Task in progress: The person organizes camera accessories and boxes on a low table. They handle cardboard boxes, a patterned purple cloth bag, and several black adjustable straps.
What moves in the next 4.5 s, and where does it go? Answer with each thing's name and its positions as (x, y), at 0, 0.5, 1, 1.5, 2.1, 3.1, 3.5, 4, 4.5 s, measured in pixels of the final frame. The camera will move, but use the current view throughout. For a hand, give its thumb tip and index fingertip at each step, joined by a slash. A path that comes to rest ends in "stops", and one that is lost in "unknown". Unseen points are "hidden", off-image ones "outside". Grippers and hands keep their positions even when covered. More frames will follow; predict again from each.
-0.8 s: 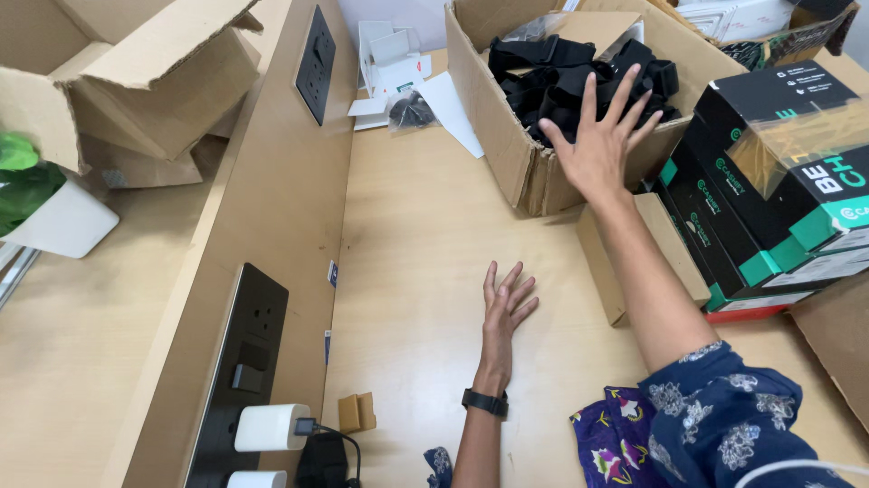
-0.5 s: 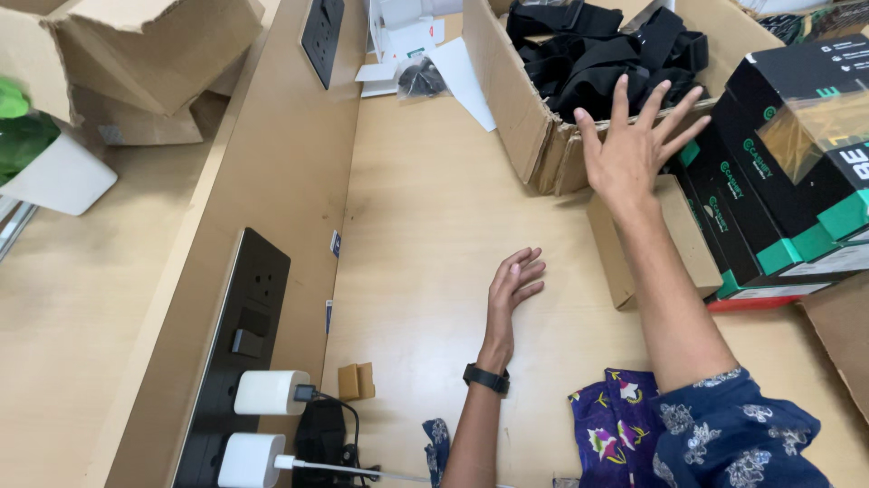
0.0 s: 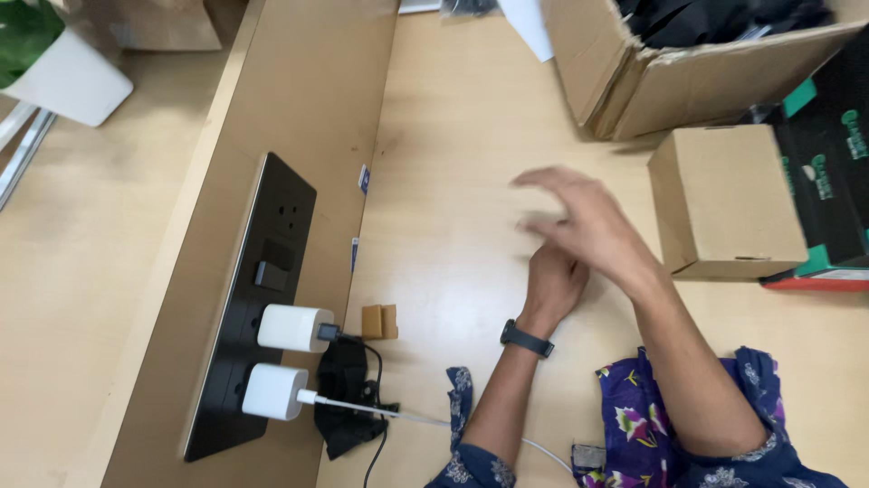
black strap with camera mount: (348, 397) (348, 397) (327, 392) (420, 270) (563, 203) (549, 230) (560, 236) outside outside
small brown folded cardboard piece: (379, 321) (379, 321) (379, 321) (457, 293) (593, 244) (599, 321) (599, 321) (599, 321) (609, 333)
left hand: (586, 250)/(591, 240) (587, 235)/(591, 226) (579, 231)/(586, 222) (588, 236)/(589, 221) (583, 241)/(533, 200) (541, 224)/(559, 213) (529, 223)/(557, 205) (600, 255)/(595, 214) (614, 303)/(614, 265)
right hand: (525, 228)/(520, 185) (456, 370)/(440, 368) (381, 405)/(327, 406) (462, 290)/(453, 254) (570, 179)/(582, 168) (563, 235)/(538, 206) (561, 277)/(537, 228) (617, 101)/outside (618, 96)/(627, 11)

